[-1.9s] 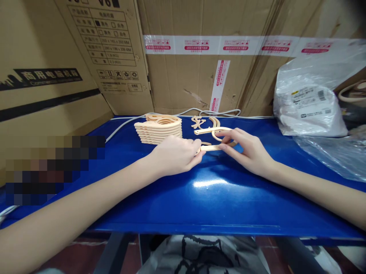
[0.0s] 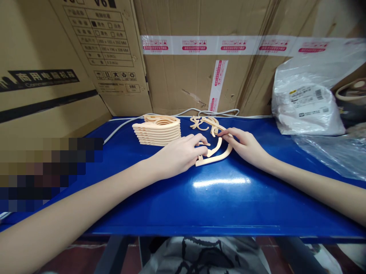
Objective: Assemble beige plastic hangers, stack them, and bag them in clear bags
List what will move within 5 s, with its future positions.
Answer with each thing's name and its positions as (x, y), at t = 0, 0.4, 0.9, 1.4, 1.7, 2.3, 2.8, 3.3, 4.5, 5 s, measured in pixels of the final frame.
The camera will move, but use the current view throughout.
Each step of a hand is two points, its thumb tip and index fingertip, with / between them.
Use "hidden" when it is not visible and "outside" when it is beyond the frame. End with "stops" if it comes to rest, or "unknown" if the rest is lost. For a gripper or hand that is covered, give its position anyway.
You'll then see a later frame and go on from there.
beige folding plastic hanger: (217, 148) (217, 148) (217, 148) (213, 149) (212, 152) (213, 160) (214, 162) (215, 165) (208, 167) (198, 170)
short curved beige hanger link: (203, 143) (203, 143) (203, 143) (203, 143) (203, 143) (203, 143) (203, 143) (208, 147) (217, 147) (217, 144)
left hand: (197, 155)/(205, 158) (193, 155)/(204, 158) (203, 159)/(203, 161) (202, 161)/(202, 160) (202, 161)/(203, 162) (204, 172)/(214, 171) (205, 175)/(212, 175) (204, 175)/(215, 174) (207, 161)/(189, 157) (200, 162)/(196, 153)
right hand: (224, 136)/(218, 138) (224, 137)/(217, 138) (223, 139)/(217, 140) (224, 145)/(218, 148) (225, 149)/(217, 153) (219, 154)/(216, 158) (215, 156)/(207, 150) (215, 146)/(214, 142) (216, 149)/(218, 151) (217, 147)/(214, 148)

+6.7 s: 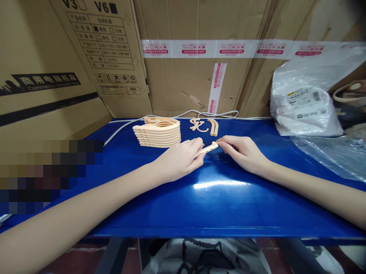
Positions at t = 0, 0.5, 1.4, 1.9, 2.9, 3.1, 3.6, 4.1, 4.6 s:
beige folding plastic hanger: (200, 151) (203, 150) (205, 152) (204, 149) (205, 153) stops
short curved beige hanger link: (218, 144) (218, 146) (220, 143) (220, 145) (219, 151) (218, 151) (219, 153) (221, 155) (222, 156)
left hand: (204, 154)/(199, 156) (207, 153)/(208, 154) (208, 156)/(208, 156) (207, 152)/(207, 155) (206, 157)/(209, 157) (205, 157)/(209, 156) (206, 158)/(206, 160) stops
right hand: (219, 144)/(216, 151) (218, 147)/(212, 152) (214, 149)/(212, 144) (213, 150)/(210, 145) (217, 155)/(212, 152) (218, 155)/(213, 151) (217, 156)/(215, 152) (217, 157)/(215, 154) (217, 158)/(216, 155)

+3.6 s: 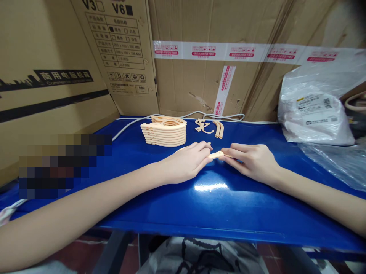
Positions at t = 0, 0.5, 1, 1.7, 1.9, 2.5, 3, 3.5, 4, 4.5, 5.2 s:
beige folding plastic hanger: (211, 155) (211, 156) (211, 157) (216, 176) (216, 172) (215, 162) (212, 168) (209, 166) (206, 161) (204, 161) (216, 165)
short curved beige hanger link: (225, 155) (227, 157) (228, 158) (245, 183) (244, 177) (232, 160) hidden hidden hidden hidden (226, 167)
left hand: (212, 159)/(211, 161) (211, 160)/(209, 163) (212, 161)/(211, 162) (206, 159)/(211, 158) (207, 156)/(210, 150) (207, 153)/(210, 148) (206, 155)/(210, 147) (205, 159)/(208, 149) (209, 160)/(209, 147) (196, 150)/(207, 144) (202, 163)/(212, 142)
right hand: (224, 158)/(220, 154) (223, 159)/(221, 156) (223, 160)/(222, 157) (230, 204)/(230, 181) (227, 185)/(224, 176) (223, 174)/(218, 161) (223, 182)/(213, 175) (221, 176)/(211, 173) (219, 165)/(212, 164) (220, 162)/(215, 162) (221, 155)/(217, 154)

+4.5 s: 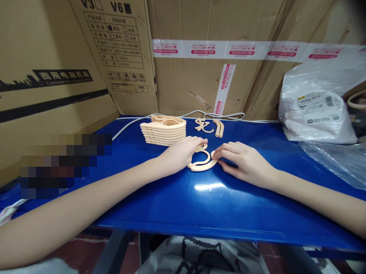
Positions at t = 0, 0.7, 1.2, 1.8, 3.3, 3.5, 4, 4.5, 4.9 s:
beige folding plastic hanger: (204, 160) (216, 164) (215, 164) (211, 147) (166, 117) stops
short curved beige hanger link: hidden (226, 166) (225, 159) (223, 140) hidden hidden hidden hidden hidden
left hand: (195, 150)/(206, 144) (201, 162)/(211, 141) (216, 183)/(212, 131) (206, 163)/(214, 120) (163, 126)/(172, 105) (163, 126)/(172, 105) (154, 124)/(163, 102) (151, 128)/(159, 106) (158, 117)/(160, 98)
right hand: (220, 161)/(215, 162) (220, 154)/(216, 153) (223, 152)/(216, 152) (228, 139)/(223, 146) (217, 159)/(212, 154) stops

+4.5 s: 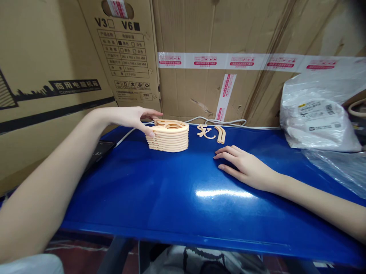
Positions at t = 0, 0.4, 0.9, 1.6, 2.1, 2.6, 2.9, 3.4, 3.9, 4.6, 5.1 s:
long beige hanger arm: (220, 132) (220, 132) (220, 132) (226, 136) (222, 170) (222, 175) (223, 177) (224, 184) stops
long beige hanger arm: (224, 132) (224, 132) (224, 132) (229, 135) (224, 167) (221, 171) (223, 173) (221, 177) stops
beige plastic hanger hook: (206, 134) (206, 134) (206, 134) (206, 134) (206, 134) (205, 135) (203, 143) (214, 150) (211, 157) (207, 156) (205, 157)
short curved beige hanger link: (201, 127) (201, 127) (201, 127) (201, 127) (201, 127) (201, 127) (203, 131) (211, 142) (211, 147) stops
left hand: (155, 135)/(163, 113) (162, 125)/(164, 106) (212, 163)/(212, 154) (210, 169)/(210, 160) (213, 171)/(210, 160) (212, 176)/(211, 170) (213, 180)/(212, 173) (215, 173)/(210, 172) (204, 162)/(207, 163) (208, 164)/(203, 162) (210, 165)/(211, 151)
right hand: (220, 166)/(214, 162) (220, 167)/(213, 162) (224, 153)/(222, 146) (225, 135)/(229, 133) (226, 170)/(223, 164) (207, 130)/(196, 130) (209, 140)/(207, 140) (215, 146)/(209, 145) (222, 145)/(207, 146) (214, 139)/(211, 139) (216, 138)/(213, 138)

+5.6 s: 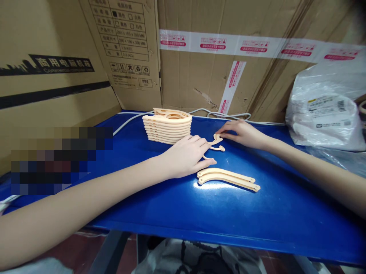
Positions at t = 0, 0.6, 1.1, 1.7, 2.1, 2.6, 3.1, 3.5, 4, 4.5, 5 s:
long beige hanger arm: (228, 180) (228, 180) (228, 180) (228, 180) (228, 179) (232, 180) (236, 183) (267, 170) (198, 154) (203, 152) (207, 149)
beige plastic hanger hook: (209, 151) (209, 151) (209, 150) (212, 152) (219, 152) (218, 136) (218, 135) (221, 132) (220, 133) (225, 132) (228, 129)
left hand: (216, 163)/(212, 149) (215, 161)/(207, 149) (214, 162)/(205, 148) (217, 162)/(207, 160) (215, 183)/(210, 174) (215, 178)/(211, 175) (221, 180)/(212, 177) (231, 151)/(223, 153) (216, 125)/(216, 139) (212, 153)/(208, 156) (215, 151)/(211, 154)
right hand: (220, 136)/(215, 135) (220, 140)/(214, 136) (221, 139)/(215, 135) (216, 149)/(214, 149) (218, 149)/(218, 151) (217, 139)/(220, 140) (219, 134)/(222, 139) (221, 131)/(222, 134) (217, 137)/(220, 133) (224, 136)/(225, 133) (225, 136)/(225, 135)

